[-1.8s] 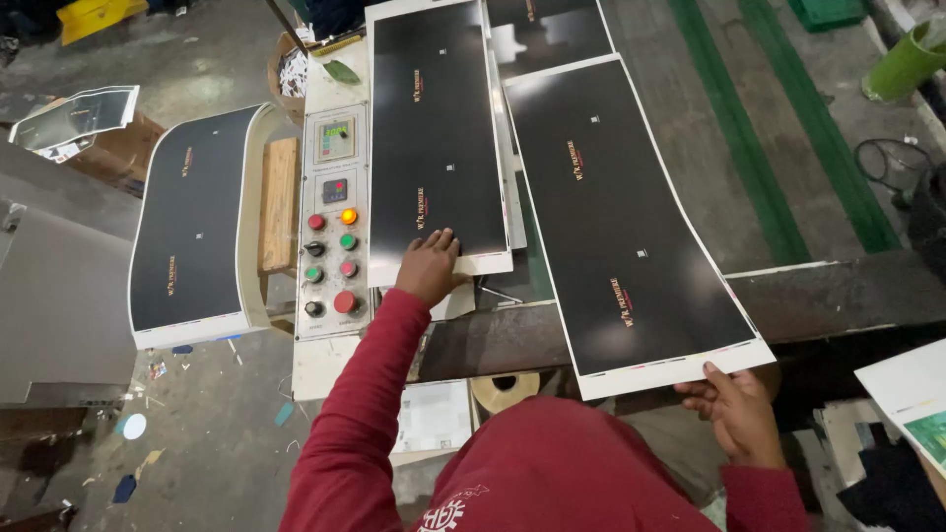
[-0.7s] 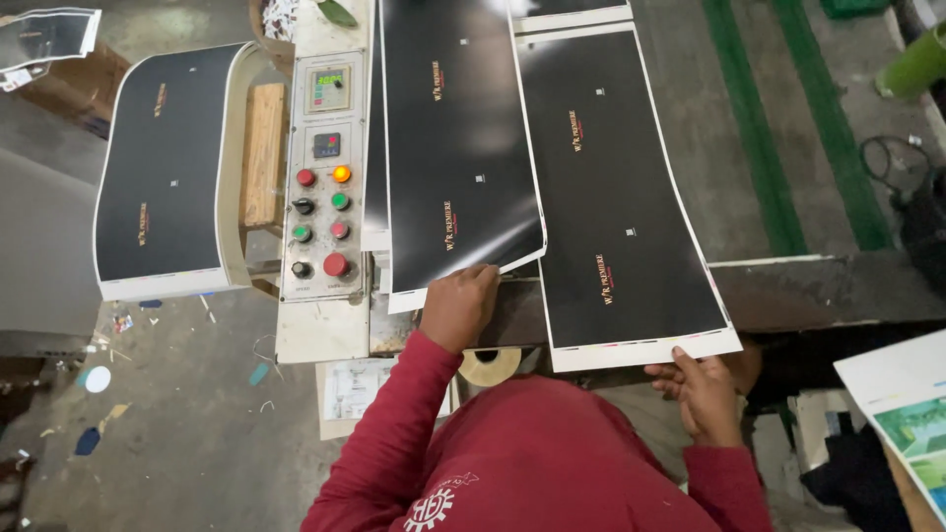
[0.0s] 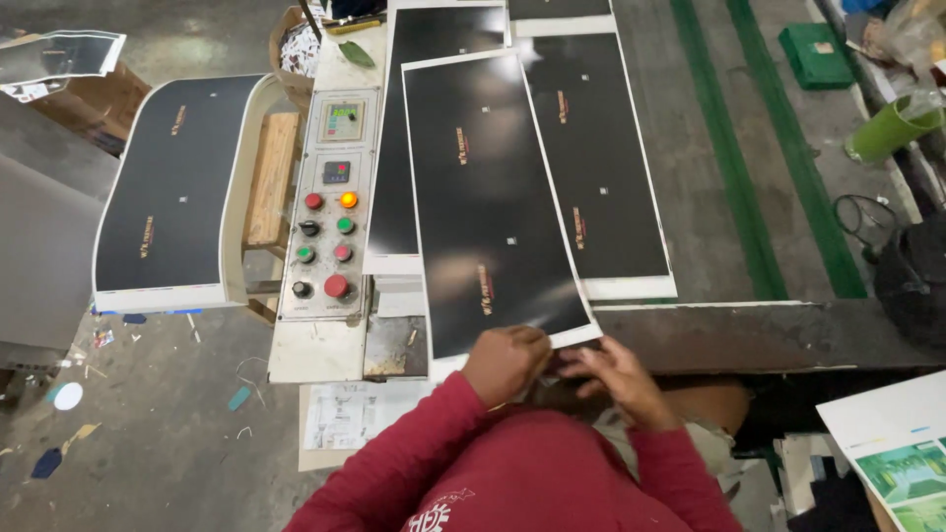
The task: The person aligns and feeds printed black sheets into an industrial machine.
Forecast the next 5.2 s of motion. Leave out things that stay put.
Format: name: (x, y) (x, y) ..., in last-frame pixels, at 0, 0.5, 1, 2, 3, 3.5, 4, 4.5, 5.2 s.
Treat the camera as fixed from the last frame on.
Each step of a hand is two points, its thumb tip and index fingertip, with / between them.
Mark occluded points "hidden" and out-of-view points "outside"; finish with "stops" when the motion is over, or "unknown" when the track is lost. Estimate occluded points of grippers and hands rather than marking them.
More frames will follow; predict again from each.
black printed sheet: (488, 204) (533, 226) (558, 241) (634, 237) (606, 163) outside stops
black printed sheet: (399, 140) (399, 140) (399, 140) (399, 140) (399, 140) (507, 144) (570, 221) (626, 237) (629, 232)
black printed sheet: hidden hidden hidden hidden hidden (464, 155) (464, 155) (464, 155) (490, 154)
right hand: (587, 349)/(580, 337) (634, 359)/(627, 357) (660, 398)/(658, 391) (708, 410)/(702, 420) (647, 277)/(642, 276) (581, 333)/(575, 318) (612, 343)/(608, 335) (677, 375)/(671, 371) (659, 382)/(653, 377)

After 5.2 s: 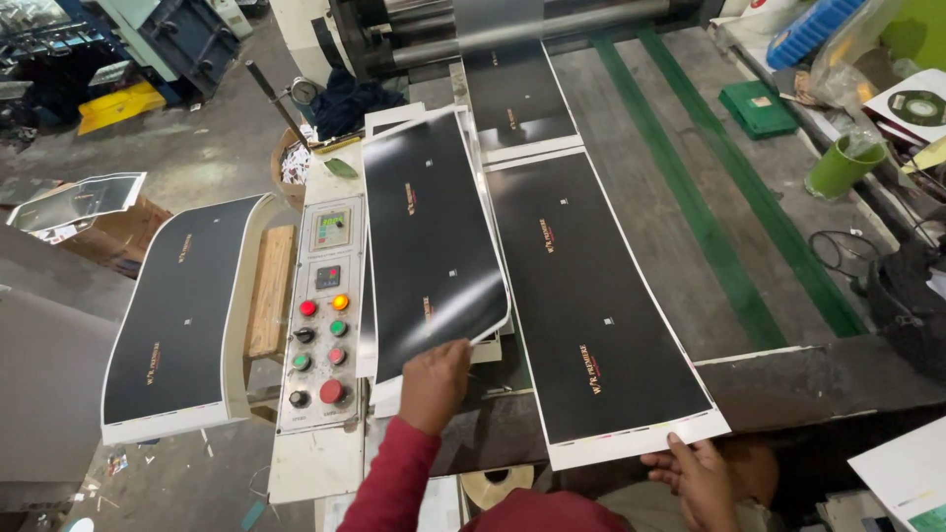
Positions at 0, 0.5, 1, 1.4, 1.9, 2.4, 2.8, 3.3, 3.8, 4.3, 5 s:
black printed sheet: (588, 293) (557, 248) (508, 117) (508, 117) (508, 117) (508, 117) (508, 117) (508, 117) (508, 117) hidden hidden
black printed sheet: (433, 248) (403, 276) (450, 297) (516, 300) (583, 304) (607, 310) (591, 304) (563, 262) (521, 105) stops
black printed sheet: hidden (358, 286) (358, 286) (358, 286) (358, 286) (431, 229) (442, 261) (434, 264) (463, 285) (522, 291) (603, 305)
left hand: (467, 349)/(464, 344) (478, 361)/(475, 357) (557, 413)/(549, 401) (513, 372)/(507, 352) (459, 359)/(449, 326) (445, 312)/(443, 310) (484, 360)/(481, 358) (481, 363)/(477, 362) (544, 407)/(535, 401) (510, 369)/(506, 355) (459, 354)/(449, 315)
right hand: (672, 435)/(666, 431) (632, 357)/(627, 355) (582, 409)/(570, 402) (639, 404)/(628, 398) (707, 429)/(696, 425) (717, 446)/(706, 441) (689, 440)/(680, 434) (645, 370)/(638, 368) (582, 416)/(571, 406) (633, 402)/(622, 399) (712, 443)/(699, 445)

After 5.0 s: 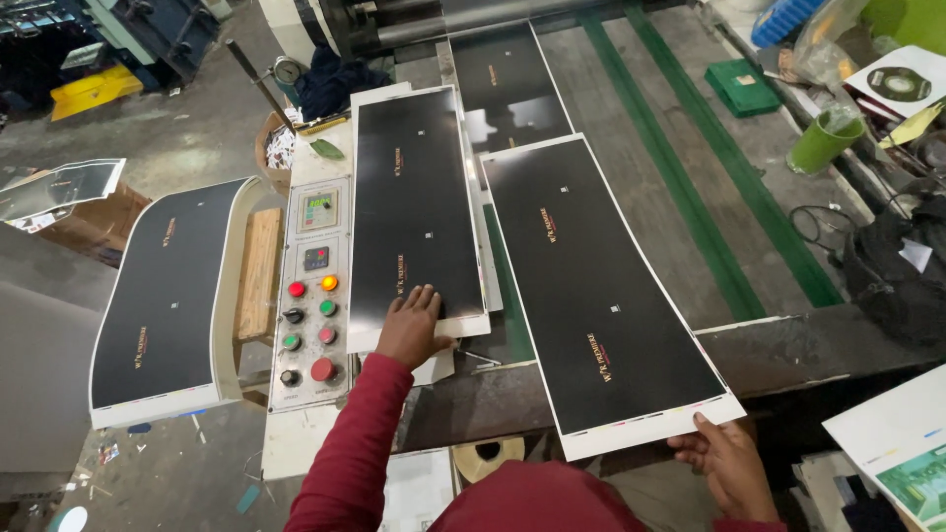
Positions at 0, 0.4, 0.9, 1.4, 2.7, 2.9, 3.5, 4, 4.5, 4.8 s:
black printed sheet: (591, 281) (598, 286) (576, 269) (499, 83) stops
black printed sheet: (414, 207) (425, 202) (427, 216) (405, 233) (577, 280) (596, 281) (586, 276) (547, 242) (490, 89) (490, 89)
black printed sheet: hidden hidden (469, 304) (469, 304) (469, 304) (412, 198) (433, 233) (419, 233) (452, 264) (475, 267)
left hand: (450, 336)/(440, 297) (436, 317)/(432, 298) (446, 312)/(442, 317) (479, 337)/(476, 328) (457, 332)/(449, 305) (432, 285)/(430, 282) (480, 330)/(477, 328) (460, 326)/(459, 321) (546, 390)/(540, 386) (560, 407)/(551, 397)
right hand: (699, 414)/(687, 416) (696, 423)/(683, 424) (659, 397)/(650, 397) (633, 326)/(627, 323) (712, 410)/(700, 406) (717, 418)/(704, 412) (695, 417)/(686, 416) (644, 358)/(636, 358) (596, 388)/(586, 380) (589, 393)/(578, 393)

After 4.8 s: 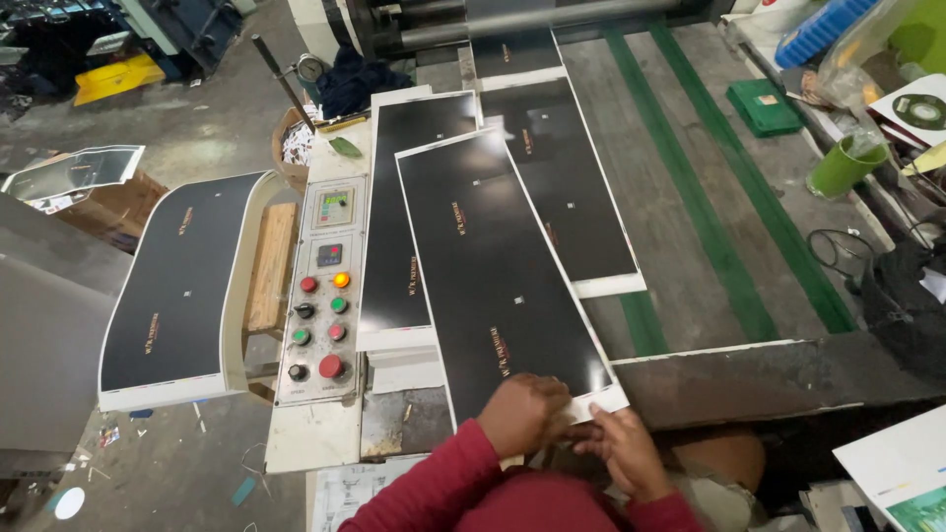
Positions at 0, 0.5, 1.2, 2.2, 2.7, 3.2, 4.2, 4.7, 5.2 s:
black printed sheet: (495, 273) (576, 280) (613, 301) (574, 247) (529, 93) stops
black printed sheet: (390, 244) (390, 244) (432, 197) (437, 247) (466, 274) (534, 275) (613, 297) (599, 288) (569, 242)
black printed sheet: hidden hidden (373, 260) (373, 260) (373, 260) (373, 260) (437, 202) (448, 239) (440, 250)
left hand: (569, 419)/(561, 408) (475, 349)/(460, 301) (433, 275)/(432, 272) (495, 337)/(491, 334) (562, 396)/(550, 392) (509, 352)/(502, 338) (434, 276)/(434, 275) (484, 326)/(479, 325) (486, 340)/(482, 337)
right hand: (597, 406)/(586, 406) (702, 401)/(689, 398) (734, 439)/(720, 437) (657, 363)/(648, 362) (590, 403)/(573, 397) (646, 396)/(634, 387) (719, 438)/(708, 430) (689, 427)/(679, 420) (639, 357)/(629, 353)

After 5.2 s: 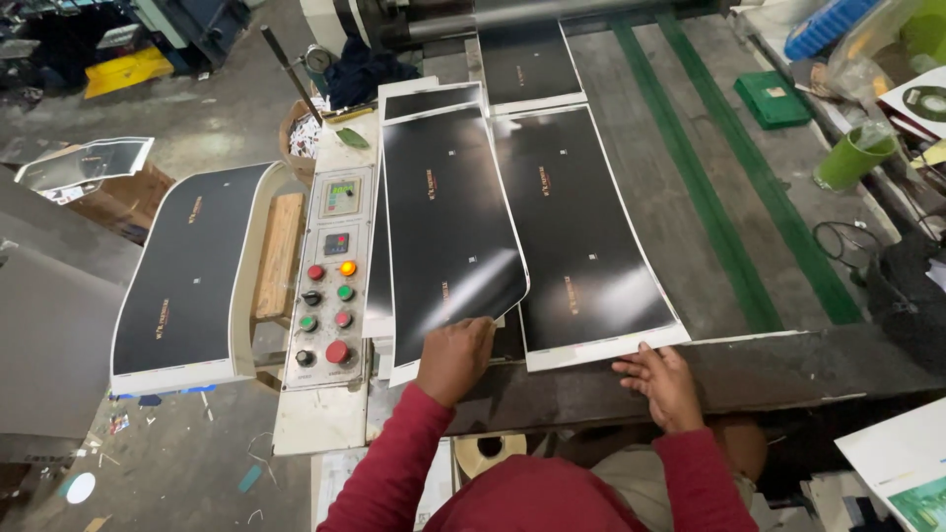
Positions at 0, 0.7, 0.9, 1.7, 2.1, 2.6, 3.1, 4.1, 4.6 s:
black printed sheet: (576, 229) (541, 75) (541, 75) (541, 75) (541, 75) (541, 75) (541, 75) hidden hidden
black printed sheet: (449, 233) (520, 266) (544, 264) (631, 285) (625, 280) (595, 251) (537, 76) stops
black printed sheet: (378, 251) (378, 251) (378, 251) (444, 192) (451, 195) (449, 219) (436, 232) (560, 262) (618, 276)
black printed sheet: hidden hidden hidden hidden (375, 261) (375, 261) (375, 261) (375, 261) (440, 190)
left hand: (492, 328)/(488, 325) (581, 400)/(573, 384) (532, 345)/(528, 334) (461, 291)/(455, 283) (465, 279)/(463, 282) (481, 313)/(478, 309) (495, 331)/(493, 321) (480, 326)/(472, 298) (466, 307)/(460, 297)
right hand: (644, 347)/(634, 344) (598, 390)/(582, 388) (632, 382)/(621, 377) (727, 428)/(716, 423) (714, 424)/(704, 420) (668, 398)/(660, 394) (642, 339)/(634, 333) (684, 394)/(674, 386) (733, 428)/(722, 420)

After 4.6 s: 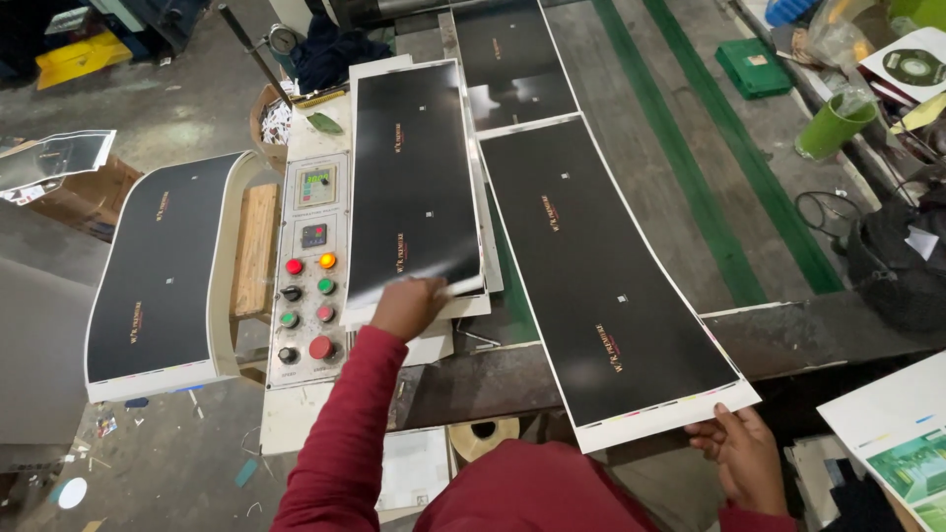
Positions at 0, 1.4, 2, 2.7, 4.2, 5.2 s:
black printed sheet: (599, 269) (522, 180) (522, 180) (522, 180) (522, 180) hidden
black printed sheet: (414, 180) (435, 226) (479, 262) (592, 271) (550, 204) (533, 104)
black printed sheet: hidden (359, 221) (359, 221) (359, 221) (421, 224) (526, 255)
left hand: (450, 297)/(444, 287) (497, 326)/(490, 327) (558, 383)/(548, 367) (455, 317)/(440, 290) (477, 321)/(471, 323) (489, 319)/(484, 306)
right hand: (720, 404)/(709, 396) (637, 322)/(634, 308) (604, 371)/(592, 365) (717, 396)/(705, 391) (627, 314)/(620, 312) (650, 366)/(638, 360)

